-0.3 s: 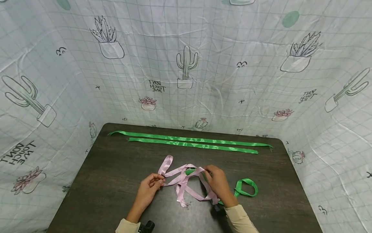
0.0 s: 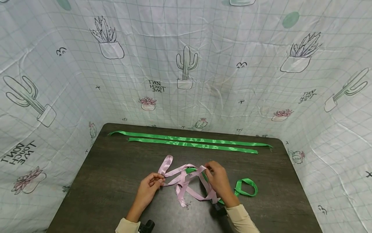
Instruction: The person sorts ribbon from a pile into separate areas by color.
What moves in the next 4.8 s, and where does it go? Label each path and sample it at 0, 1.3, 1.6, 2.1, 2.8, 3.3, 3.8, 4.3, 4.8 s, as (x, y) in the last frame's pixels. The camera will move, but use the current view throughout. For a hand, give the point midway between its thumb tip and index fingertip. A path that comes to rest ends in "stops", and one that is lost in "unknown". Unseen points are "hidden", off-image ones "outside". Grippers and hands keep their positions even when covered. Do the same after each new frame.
short pink ribbon: (199, 170) (201, 157) (200, 156) (197, 161) (191, 168) (190, 170) (188, 166) (184, 160) (182, 157)
left hand: (170, 178) (194, 164) (201, 165) (194, 167) (184, 167) (174, 168) (161, 163) (140, 156) (126, 153)
right hand: (211, 167) (210, 155) (209, 154) (211, 158) (210, 167) (219, 170) (227, 168) (236, 164) (250, 161)

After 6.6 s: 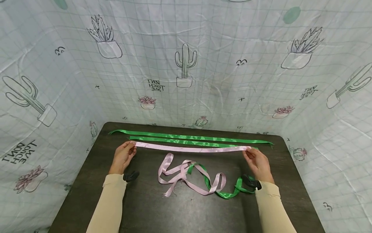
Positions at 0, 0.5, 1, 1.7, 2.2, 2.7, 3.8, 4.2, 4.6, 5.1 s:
short pink ribbon: (191, 150) (194, 153) stops
green ribbon: (235, 194) (235, 194) (235, 194) (235, 194) (235, 194) (235, 194) (235, 194) (236, 195) (236, 190) (234, 178)
left hand: (142, 141) (149, 143) (149, 147) (149, 147) (144, 147) (135, 150) (158, 168) (159, 169) (160, 170) (166, 170)
right hand: (255, 147) (252, 150) (253, 154) (254, 156) (260, 158) (261, 162) (244, 181) (246, 187) (245, 185) (245, 176)

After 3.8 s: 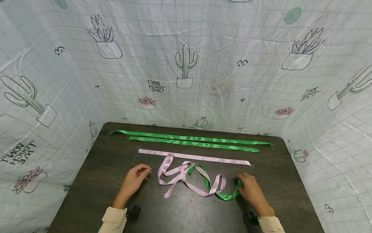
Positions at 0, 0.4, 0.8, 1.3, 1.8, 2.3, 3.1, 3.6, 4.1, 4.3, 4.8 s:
green ribbon: (235, 194) (236, 197) (236, 192) (235, 180) (228, 166) (228, 158) (215, 161) (212, 158) (209, 160) stops
left hand: (157, 169) (158, 170) (160, 171) (165, 171) (171, 170) (175, 169) (212, 158) (217, 160) (212, 162) (210, 162) (206, 160)
right hand: (244, 183) (246, 189) (246, 187) (245, 178) (240, 161) (242, 152) (226, 156) (223, 158) (221, 159) (221, 159) (222, 156)

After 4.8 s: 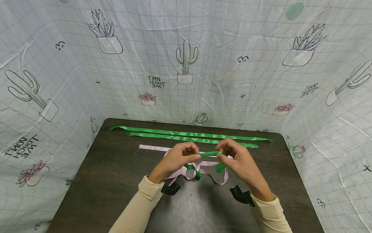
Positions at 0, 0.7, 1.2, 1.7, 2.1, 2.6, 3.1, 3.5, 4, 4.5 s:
green ribbon: (209, 153) (206, 153) (203, 152) (200, 149) (197, 148) (195, 147) (191, 145) (191, 143) (191, 143) (190, 140)
left hand: (206, 156) (204, 154) (198, 152) (182, 147) (167, 144) (149, 141) (137, 137) (131, 136) stops
right hand: (222, 152) (222, 153) (223, 154) (233, 152) (243, 152) (255, 153) (259, 150) (263, 151) (266, 148) (263, 143)

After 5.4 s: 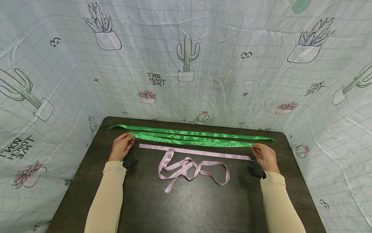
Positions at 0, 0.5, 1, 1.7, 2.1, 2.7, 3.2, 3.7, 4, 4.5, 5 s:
left hand: (141, 133) (144, 133) (145, 132) (135, 135) (139, 141) (165, 154) (177, 161) (178, 163) (179, 164) (181, 164) (188, 160)
right hand: (259, 143) (257, 143) (256, 144) (265, 149) (260, 150) (236, 157) (227, 163) (228, 166) (229, 166) (229, 160) (223, 151)

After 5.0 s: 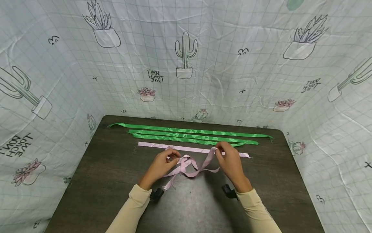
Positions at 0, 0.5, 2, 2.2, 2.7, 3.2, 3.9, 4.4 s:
long pink ribbon: (194, 175) (198, 159) (195, 155) (195, 154) (195, 154) (194, 153) (191, 153) (190, 151)
left hand: (186, 158) (197, 155) (190, 154) (186, 154) (172, 152) (157, 150) (135, 147) (126, 145)
right hand: (222, 148) (217, 144) (216, 155) (219, 154) (231, 155) (244, 156) (259, 155) (268, 154)

